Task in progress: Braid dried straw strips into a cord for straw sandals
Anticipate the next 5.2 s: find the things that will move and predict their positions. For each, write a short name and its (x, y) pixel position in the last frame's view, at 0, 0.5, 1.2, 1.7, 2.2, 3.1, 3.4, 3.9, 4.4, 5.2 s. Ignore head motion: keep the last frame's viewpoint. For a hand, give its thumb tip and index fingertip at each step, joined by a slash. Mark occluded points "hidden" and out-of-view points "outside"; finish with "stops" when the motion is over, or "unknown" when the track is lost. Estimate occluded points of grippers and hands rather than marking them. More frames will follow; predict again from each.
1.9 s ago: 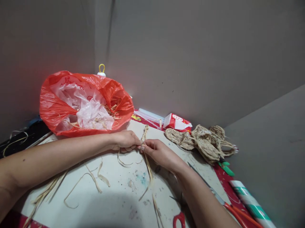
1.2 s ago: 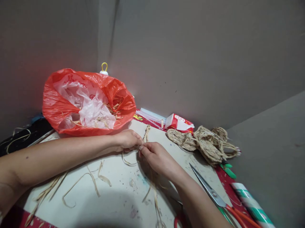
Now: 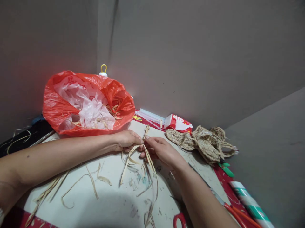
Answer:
partly braided straw cord: (144, 144) (144, 143) (144, 140) (143, 140) (147, 150) (143, 143) (144, 143) (144, 144) (143, 141) (147, 143)
left hand: (147, 143)/(142, 147) (148, 143)/(141, 145) (141, 144)/(136, 146) (137, 153)/(138, 154) (147, 140)/(140, 146) (141, 143)/(139, 146) (146, 145)/(140, 148) (143, 147)/(139, 148) (143, 147)/(140, 149) (145, 145)/(144, 147)
right hand: (142, 136)/(143, 146) (142, 140)/(151, 150) (139, 143)/(147, 149) (136, 142)/(144, 150) (141, 137)/(146, 145) (141, 143)/(143, 150) (140, 146)/(142, 152) (140, 150)/(147, 155) (140, 148)/(140, 157) (126, 170)/(125, 176)

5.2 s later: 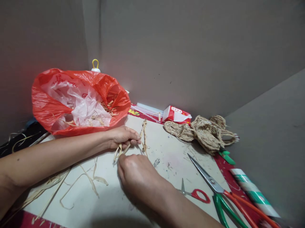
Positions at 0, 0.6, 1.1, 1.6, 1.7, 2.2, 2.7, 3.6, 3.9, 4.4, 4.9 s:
right hand: (122, 165)/(122, 171) (148, 129)/(149, 138) (151, 143)/(156, 150) (144, 131)/(147, 142) (140, 132)/(141, 143) (141, 129)/(145, 138) (132, 140)/(137, 146) (140, 139)/(144, 143) (141, 138)/(147, 143) (142, 139)/(147, 146) (149, 124)/(150, 126)

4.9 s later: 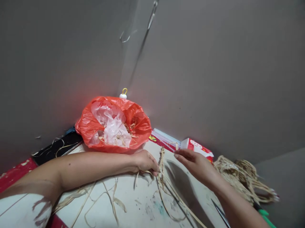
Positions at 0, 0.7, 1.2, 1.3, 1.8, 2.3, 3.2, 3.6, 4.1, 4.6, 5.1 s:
partly braided straw cord: (160, 168) (159, 176) (158, 167) (157, 166) (157, 166) (158, 167) (161, 167) (162, 170) (164, 168) stops
long dried straw strip: hidden hidden (132, 125) (140, 119) (136, 128) (183, 155) (151, 207) (177, 215) (169, 218) (167, 217) (168, 216)
right hand: (173, 155)/(173, 156) (131, 127)/(132, 125) (133, 123)/(134, 123) (137, 120)/(138, 121) (140, 122)/(140, 118) (166, 145)/(163, 142) (158, 175)/(163, 186) (175, 177)/(176, 180) (165, 169)/(166, 176) (162, 168)/(165, 176) (174, 166)/(172, 170)

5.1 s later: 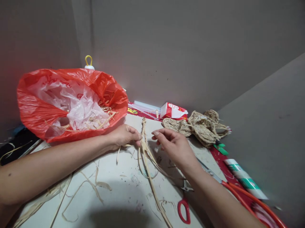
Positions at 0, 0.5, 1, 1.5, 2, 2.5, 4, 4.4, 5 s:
long dried straw strip: (150, 181) (151, 183) (154, 191) hidden hidden hidden hidden hidden hidden
left hand: (143, 138)/(141, 142) (143, 139)/(141, 143) (143, 140)/(141, 143) (143, 138)/(140, 140) (141, 137)/(140, 138) (141, 139)/(141, 140) (137, 151)/(139, 152) (158, 182)/(149, 188) (145, 142)/(145, 147)
right hand: (151, 134)/(150, 139) (145, 142)/(150, 149) unknown

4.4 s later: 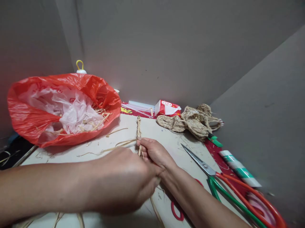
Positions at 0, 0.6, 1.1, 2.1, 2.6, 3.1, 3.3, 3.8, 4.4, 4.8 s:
left hand: (147, 177)/(139, 184) (138, 141)/(138, 146) (136, 138)/(135, 145) (139, 140)/(135, 145) (141, 140)/(134, 144) (141, 140)/(134, 144) (141, 140)/(135, 145) (144, 142)/(136, 145) (137, 148)/(135, 151) (135, 166)/(136, 167)
right hand: (136, 141)/(140, 146) (136, 139)/(139, 144) (136, 140)/(139, 147) (137, 143)/(138, 151) (134, 154)/(132, 158) (153, 125)/(152, 131) (135, 136)/(136, 144) (136, 139)/(146, 147) (136, 142)/(145, 150) (136, 140)/(139, 148)

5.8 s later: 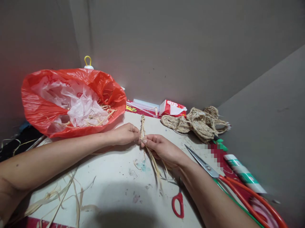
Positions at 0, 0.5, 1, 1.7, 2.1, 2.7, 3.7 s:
partly braided straw cord: (142, 136) (143, 137) (143, 137) (142, 137) (143, 137) (143, 136) (148, 153)
left hand: (141, 138)/(142, 145) (145, 139)/(139, 145) (146, 139)/(135, 141) (147, 137)/(141, 142) (148, 139)/(142, 145) (142, 141)/(137, 146) (150, 141)/(149, 147)

